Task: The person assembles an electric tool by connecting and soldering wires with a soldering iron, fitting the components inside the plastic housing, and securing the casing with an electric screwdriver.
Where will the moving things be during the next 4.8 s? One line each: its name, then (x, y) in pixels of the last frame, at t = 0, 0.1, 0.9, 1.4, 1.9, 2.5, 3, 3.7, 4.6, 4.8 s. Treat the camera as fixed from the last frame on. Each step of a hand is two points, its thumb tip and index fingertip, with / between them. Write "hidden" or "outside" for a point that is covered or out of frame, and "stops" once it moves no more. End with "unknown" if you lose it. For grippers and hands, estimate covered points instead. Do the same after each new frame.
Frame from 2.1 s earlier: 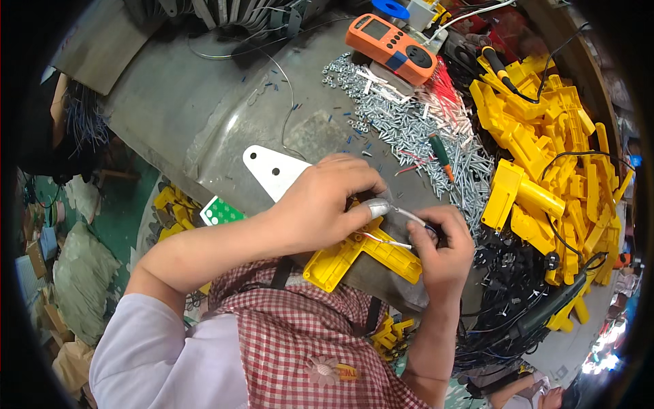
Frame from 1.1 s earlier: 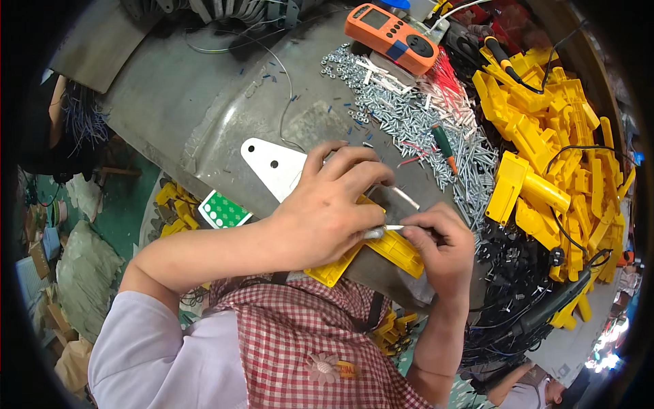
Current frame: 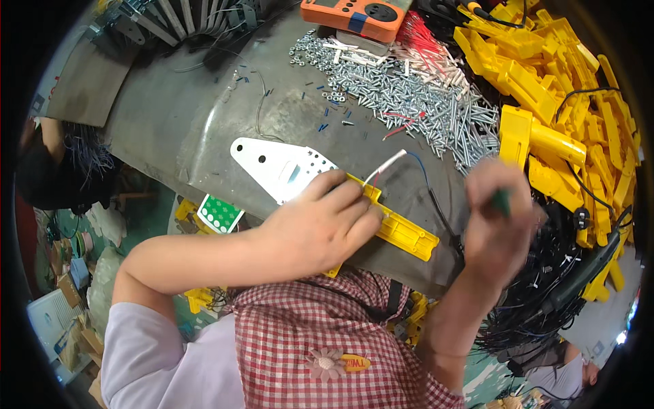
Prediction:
pipe welder body with metal plate and yellow housing: (335, 186) (335, 189) (334, 191) (334, 168) (339, 196) (318, 199) (326, 195) (330, 194) (336, 185) (341, 181)
yellow plastic housing cover: (527, 140) (527, 140) (527, 140) (527, 140) (527, 140) (527, 140) (527, 140) (527, 140) (526, 263) (500, 279)
small green and orange screwdriver: (501, 201) (486, 227) (438, 223) (473, 161) (486, 130) (443, 85) stops
left hand: (351, 236)/(371, 206) (339, 245)/(365, 220) (341, 255)/(357, 226) (463, 276)/(465, 249) (403, 220)/(421, 155) (340, 257)/(390, 235) (357, 244)/(393, 208) (324, 266)/(341, 238) (330, 255)/(345, 231) (328, 254)/(344, 229)
right hand: (496, 183)/(481, 178) (512, 234)/(479, 233) (493, 189)/(408, 233) (421, 154)/(407, 186) (482, 177)/(516, 156) (431, 254)/(440, 235) (385, 233)/(380, 215) (365, 216)/(357, 198) (505, 244)/(513, 205) (443, 268)/(473, 225)

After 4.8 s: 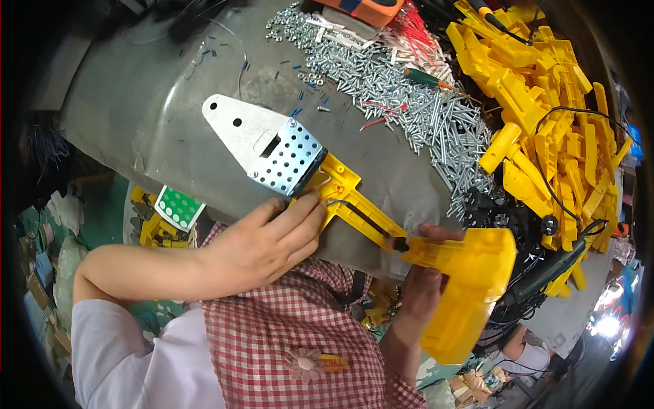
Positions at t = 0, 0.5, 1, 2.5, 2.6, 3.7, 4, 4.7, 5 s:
pipe welder body with metal plate and yellow housing: (309, 172) (316, 180) (281, 181) (280, 177) (280, 177) (280, 177) (276, 178) (281, 177) (281, 171)
yellow plastic housing cover: (470, 279) (333, 216) (315, 203) stops
left hand: (295, 250)/(310, 223) (258, 263)/(275, 243) (326, 222)/(337, 141) (267, 283)/(285, 261) (266, 280)/(286, 263) (329, 147)/(335, 124) (336, 95)/(349, 86) (387, 172)/(406, 155) (372, 207)/(403, 186)
right hand: (415, 268)/(444, 224) (351, 221)/(386, 189) (353, 209)/(370, 186) (311, 278)/(316, 261) (312, 276)/(316, 260) (380, 118)/(387, 112) (419, 198)/(424, 187) (381, 220)/(389, 209) (395, 216)/(402, 206)

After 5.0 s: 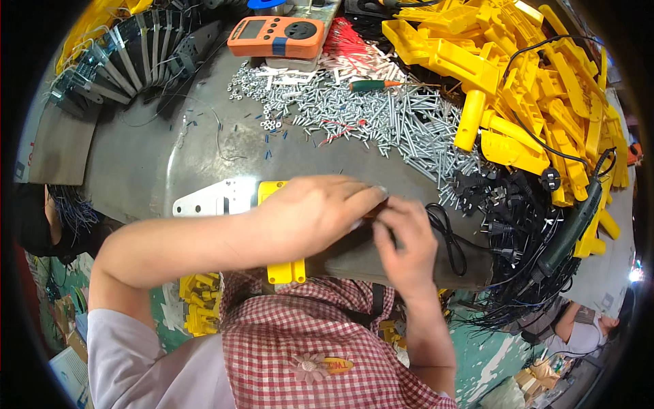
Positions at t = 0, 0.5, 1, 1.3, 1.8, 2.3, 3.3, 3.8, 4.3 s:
pipe welder body with metal plate and yellow housing: (260, 203) (259, 203) (256, 207) (256, 207) (246, 210) (255, 210) (261, 207) (269, 213) (267, 209)
yellow plastic housing cover: (294, 220) (294, 219) (292, 223) (292, 223) (278, 226) (288, 229) (293, 225) (302, 233) (304, 231)
dark green electric screwdriver: (570, 230) (570, 230) (570, 230) (570, 230) (570, 230) (570, 230) (532, 250) (479, 239) (479, 275)
long silver bolt: hidden hidden hidden (374, 180) (299, 234) (304, 228) hidden hidden hidden
long silver bolt: hidden hidden hidden (354, 145) (314, 171) (328, 182) hidden hidden hidden
left hand: (353, 218)/(374, 190) (350, 225)/(385, 176) (373, 191)/(398, 173) (333, 180)/(345, 164) (294, 183)/(302, 168) (292, 190)/(316, 170) (343, 230)/(357, 195) (350, 245)/(355, 222) (350, 236)/(353, 221)
right hand: (382, 221)/(384, 210) (429, 161)/(433, 151) (403, 182)/(395, 173) (379, 210)/(379, 208) (321, 250)/(320, 235) (320, 248)/(313, 226) (534, 260)/(543, 184) (412, 283)/(462, 156) (415, 306)/(471, 193)

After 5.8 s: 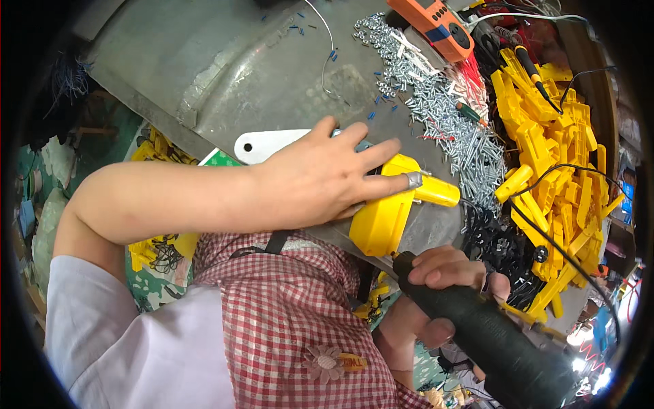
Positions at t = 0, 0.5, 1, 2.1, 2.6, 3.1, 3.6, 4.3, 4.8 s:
pipe welder body with metal plate and yellow housing: (363, 174) (387, 170) (388, 171) (362, 194) (355, 193) stops
yellow plastic housing cover: (392, 200) (409, 203) (413, 206) (372, 235) (370, 229) stops
dark green electric screwdriver: (485, 332) (475, 330) (449, 326) (533, 260) (476, 265) (466, 266) (461, 254) stops
left hand: (353, 202)/(411, 181) (374, 196)/(427, 180) (377, 194)/(428, 184) (352, 231)/(392, 221) (394, 245)/(421, 219) (349, 234)/(374, 165) (344, 213)/(378, 169) (335, 113)/(353, 105) (323, 90)/(339, 84)
right hand: (417, 360)/(498, 277) (438, 343)/(534, 269) (404, 355)/(507, 266) (518, 283)/(532, 195) (511, 281)/(510, 254) (501, 281)/(500, 257) (495, 267)/(494, 244) stops

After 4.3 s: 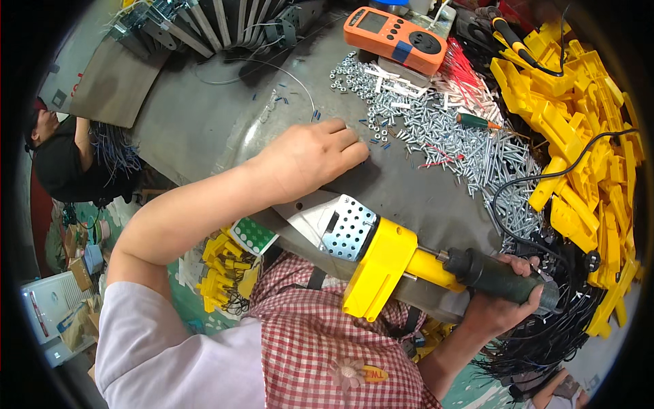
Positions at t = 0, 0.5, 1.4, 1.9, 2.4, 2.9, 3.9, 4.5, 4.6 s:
yellow plastic housing cover: (390, 264) (390, 264) (387, 265) (388, 265) (386, 264) (387, 265) (398, 259) (401, 253) (401, 253)
dark green electric screwdriver: (499, 279) (498, 283) (496, 282) (497, 280) (496, 280) (498, 279) (510, 279) (506, 302) (504, 299)
left hand: (335, 165)/(350, 154) (321, 146)/(331, 138) (343, 225)/(340, 217) (341, 222)/(341, 207) (338, 229)/(344, 219) (344, 226)/(346, 219) (353, 228)/(373, 217) (361, 253)/(392, 198) (361, 254)/(392, 199)
right hand: (538, 288)/(535, 257) (539, 291)/(536, 260) (538, 290)/(535, 260) (538, 289)/(535, 260) (537, 289)/(534, 261) (535, 289)/(533, 264) (550, 291)/(549, 263) (544, 314)/(545, 285) (542, 314)/(544, 285)

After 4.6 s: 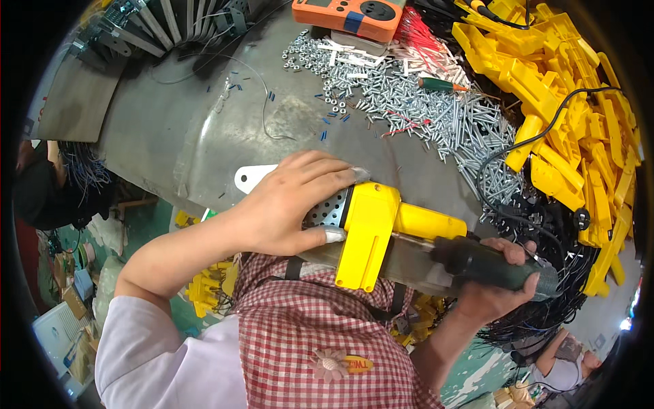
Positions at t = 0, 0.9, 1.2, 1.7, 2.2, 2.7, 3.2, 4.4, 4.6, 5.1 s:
pipe welder body with metal plate and yellow housing: (344, 208) (347, 203) (347, 203) (347, 203) (345, 202) (341, 203) (343, 200) (345, 198) (336, 198) (322, 192)
yellow plastic housing cover: (375, 228) (376, 226) (376, 226) (376, 226) (374, 226) (372, 225) (374, 222) (377, 219) (368, 218) (358, 213)
dark green electric screwdriver: (493, 266) (485, 260) (485, 261) (486, 261) (485, 260) (484, 258) (486, 256) (490, 253) (477, 254) (614, 250)
left hand: (333, 234)/(357, 172) (320, 106)/(324, 87) (305, 137)/(320, 120) (302, 132)/(314, 116) (309, 218)/(309, 201) (305, 225)/(310, 213) (312, 229)/(321, 208) (320, 229)/(323, 216) (309, 224)/(315, 216) (299, 215)/(323, 159)
right hand: (536, 278)/(533, 247) (529, 270)/(523, 239) (529, 270)/(522, 238) (529, 272)/(524, 234) (529, 268)/(522, 235) (528, 266)/(522, 239) (525, 265)/(522, 229) (529, 265)/(525, 236) (522, 263)/(516, 233) (620, 243)/(627, 245)

